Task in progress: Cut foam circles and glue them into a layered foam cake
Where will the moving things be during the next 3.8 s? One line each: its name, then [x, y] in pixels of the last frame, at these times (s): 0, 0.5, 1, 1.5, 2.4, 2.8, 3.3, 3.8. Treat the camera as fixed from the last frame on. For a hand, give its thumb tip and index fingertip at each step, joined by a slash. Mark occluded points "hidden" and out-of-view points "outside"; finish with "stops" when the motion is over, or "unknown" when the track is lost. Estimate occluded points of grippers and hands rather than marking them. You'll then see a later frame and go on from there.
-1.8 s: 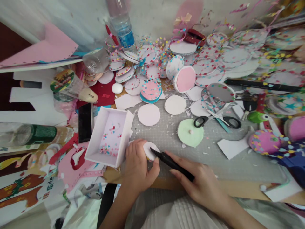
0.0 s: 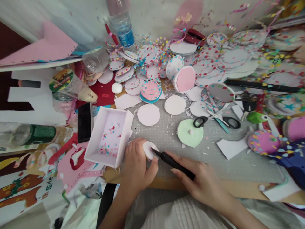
black utility knife: [174, 164] [174, 163] [175, 163] [173, 162] [190, 151] [189, 158] [185, 150] [180, 151]
small round foam cake with pale pink top and knob: [150, 151] [151, 151] [151, 151] [150, 151] [159, 155] [167, 172] [166, 164] [166, 162]
left hand: [153, 157]/[150, 143] [152, 157]/[150, 143] [152, 157]/[149, 143] [152, 156]/[149, 143] [162, 161]/[160, 145] [162, 171]/[174, 170] [162, 163]/[171, 159] [164, 162]/[168, 153]
right hand: [177, 169]/[167, 152] [177, 168]/[167, 152] [175, 167]/[166, 151] [175, 167]/[166, 151] [176, 156]/[178, 149] [173, 166]/[178, 155] [172, 157]/[175, 149] [172, 155]/[175, 149]

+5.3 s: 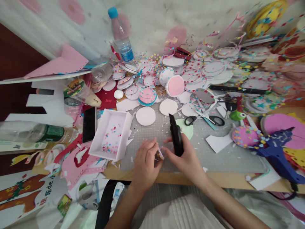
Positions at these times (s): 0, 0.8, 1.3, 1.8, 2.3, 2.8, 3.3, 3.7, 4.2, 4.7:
black utility knife: [177, 139] [171, 143] [171, 143] [171, 142] [175, 147] [174, 163] [173, 162] stops
small round foam cake with pale pink top and knob: [159, 153] [157, 154] [157, 154] [157, 153] [151, 147] [149, 147] [150, 147] stops
left hand: [159, 154]/[160, 145] [158, 156]/[158, 147] [157, 156]/[159, 148] [157, 156]/[159, 147] [157, 153]/[147, 138] [152, 152]/[145, 138] [152, 154]/[147, 137] [152, 154]/[146, 140] [153, 155]/[147, 140] [155, 157]/[148, 142]
right hand: [165, 147]/[168, 143] [160, 148]/[165, 147] [160, 149]/[164, 147] [161, 149]/[164, 148] [170, 152]/[170, 151] [175, 169]/[166, 151] [174, 167]/[164, 150] [176, 164]/[165, 148] [176, 161]/[164, 147] [175, 163]/[164, 150]

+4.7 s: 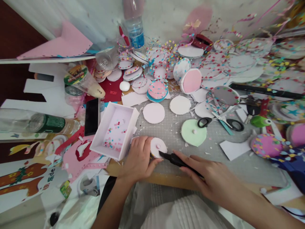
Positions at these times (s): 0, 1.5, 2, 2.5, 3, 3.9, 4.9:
black utility knife: [182, 164] [189, 170] [190, 170] [190, 171] [190, 171] [191, 164] [187, 169]
small round foam cake with pale pink top and knob: [158, 149] [162, 159] [163, 161] [164, 164] [164, 164] [163, 147] [161, 162]
left hand: [162, 158]/[154, 141] [162, 174]/[163, 146] [155, 166]/[166, 151] [150, 157]/[169, 156] [150, 158]/[165, 155] [169, 159]/[162, 134] [150, 146]/[168, 149]
right hand: [184, 167]/[173, 152] [195, 176]/[179, 154] [194, 175]/[177, 154] [195, 176]/[178, 155] [195, 176]/[178, 155] [192, 167]/[180, 149] [191, 175]/[176, 154]

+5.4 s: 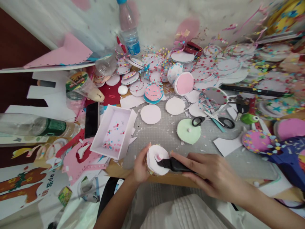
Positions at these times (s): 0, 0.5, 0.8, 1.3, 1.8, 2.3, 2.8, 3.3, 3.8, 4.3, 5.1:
black utility knife: [181, 166] [178, 167] [178, 167] [193, 148] [173, 131] [179, 129] [178, 130] [173, 144] [171, 151] [170, 150] [171, 147]
small round foam cake with pale pink top and knob: [158, 160] [157, 162] [157, 162] [155, 148] [155, 144] [159, 139] [159, 142] [151, 139] stops
right hand: [187, 172]/[172, 153] [187, 172]/[171, 156] [185, 172]/[169, 156] [187, 155]/[183, 148] [163, 139]/[165, 137] [169, 135]/[171, 134] [168, 137]/[173, 135] [173, 150]/[165, 135] [170, 156]/[161, 140] [171, 156]/[161, 139] [170, 152]/[160, 137]

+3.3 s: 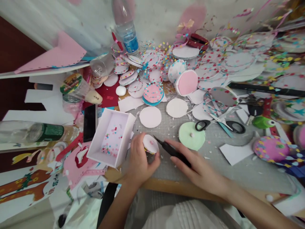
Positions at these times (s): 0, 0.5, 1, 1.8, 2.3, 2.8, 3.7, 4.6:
black utility knife: [174, 153] [171, 159] [171, 159] [171, 156] [176, 152] [176, 152] [175, 156] [174, 159]
left hand: [155, 151]/[148, 134] [154, 155]/[147, 136] [154, 155]/[147, 135] [154, 153]/[147, 135] [149, 149]/[148, 137] stops
right hand: [174, 159]/[165, 142] [171, 165]/[161, 147] [171, 164]/[161, 146] [170, 161]/[160, 144] [173, 156]/[164, 140] [172, 156]/[164, 140] [174, 161]/[163, 145] [174, 163]/[162, 146]

